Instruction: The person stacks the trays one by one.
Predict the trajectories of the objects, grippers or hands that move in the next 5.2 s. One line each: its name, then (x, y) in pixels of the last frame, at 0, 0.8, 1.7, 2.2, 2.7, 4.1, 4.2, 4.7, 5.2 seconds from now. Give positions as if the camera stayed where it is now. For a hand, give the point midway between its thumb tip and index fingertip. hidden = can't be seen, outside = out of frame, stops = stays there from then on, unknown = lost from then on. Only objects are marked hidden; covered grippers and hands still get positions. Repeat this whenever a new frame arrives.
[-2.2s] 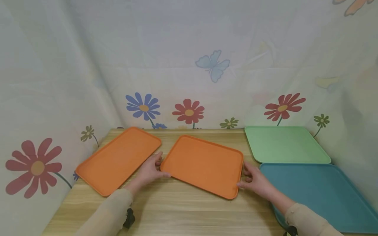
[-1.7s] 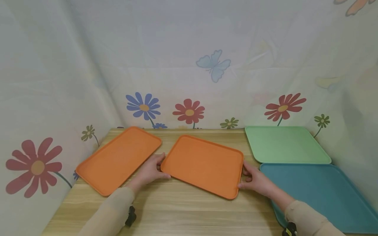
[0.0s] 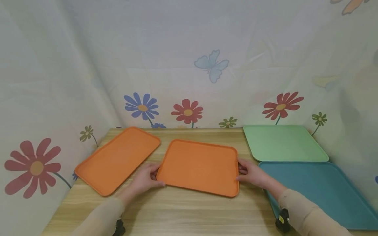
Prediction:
left hand: (161, 171) (160, 175) (161, 179) (162, 180) (162, 180) (130, 165) (126, 165) (111, 164) (99, 167)
right hand: (230, 166) (228, 164) (229, 162) (230, 162) (230, 162) (211, 153) (208, 153) (197, 155) (186, 155)

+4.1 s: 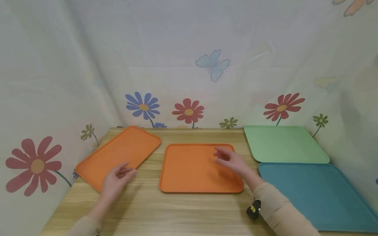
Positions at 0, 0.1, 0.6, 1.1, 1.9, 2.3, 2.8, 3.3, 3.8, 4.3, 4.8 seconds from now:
orange tray: (119, 158) (119, 158) (119, 158) (119, 158) (119, 158) (119, 158) (118, 158) (118, 160) (118, 164) (119, 168) (119, 169)
left hand: (130, 164) (127, 164) (112, 163) (99, 166) (88, 168) (89, 170) (95, 176) (92, 177) (85, 176) (80, 176) (76, 172)
right hand: (211, 153) (209, 153) (198, 155) (187, 155) (176, 155) (172, 154) (169, 154) (165, 154) (164, 155) (161, 155) (156, 157)

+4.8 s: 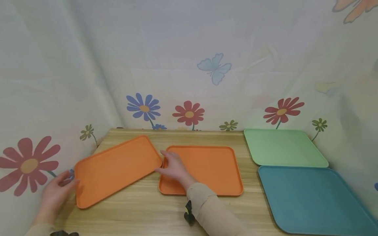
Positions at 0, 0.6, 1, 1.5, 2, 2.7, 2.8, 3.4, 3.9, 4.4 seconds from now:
orange tray: (118, 170) (118, 170) (119, 170) (118, 170) (118, 170) (118, 170) (118, 170) (117, 165) (124, 159) (136, 154)
left hand: (74, 173) (76, 173) (78, 178) (78, 179) (78, 180) (79, 179) (79, 178) (76, 174) (83, 164) (95, 158)
right hand: (156, 159) (154, 159) (154, 160) (154, 162) (153, 161) (153, 160) (153, 160) (152, 155) (160, 152) (172, 152)

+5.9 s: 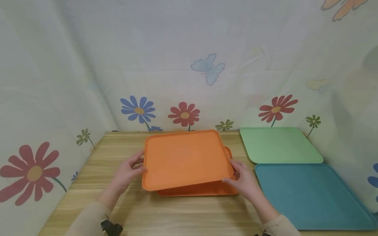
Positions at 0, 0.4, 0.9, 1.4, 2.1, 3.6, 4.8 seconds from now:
orange tray: (187, 159) (194, 165) (196, 167) stops
left hand: (144, 158) (153, 161) (156, 163) (158, 164) (158, 165) (183, 165) (227, 183)
right hand: (222, 168) (228, 176) (228, 179) (228, 181) (229, 182) (255, 178) (307, 184)

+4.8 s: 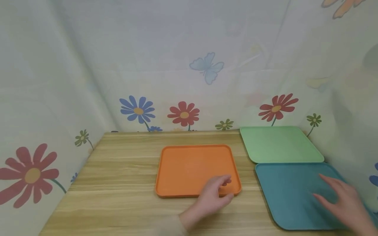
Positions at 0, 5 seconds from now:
left hand: (227, 184) (260, 197)

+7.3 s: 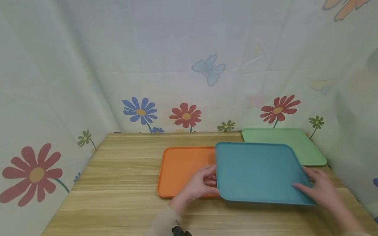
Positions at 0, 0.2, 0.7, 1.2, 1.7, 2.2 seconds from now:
teal blue tray: (260, 172) (255, 171) (243, 169) (232, 166) (221, 166) (209, 166)
left hand: (214, 175) (209, 175) (198, 173) (188, 171) (177, 171) (166, 172)
right hand: (292, 174) (286, 173) (272, 169) (261, 166) (250, 165) (240, 165)

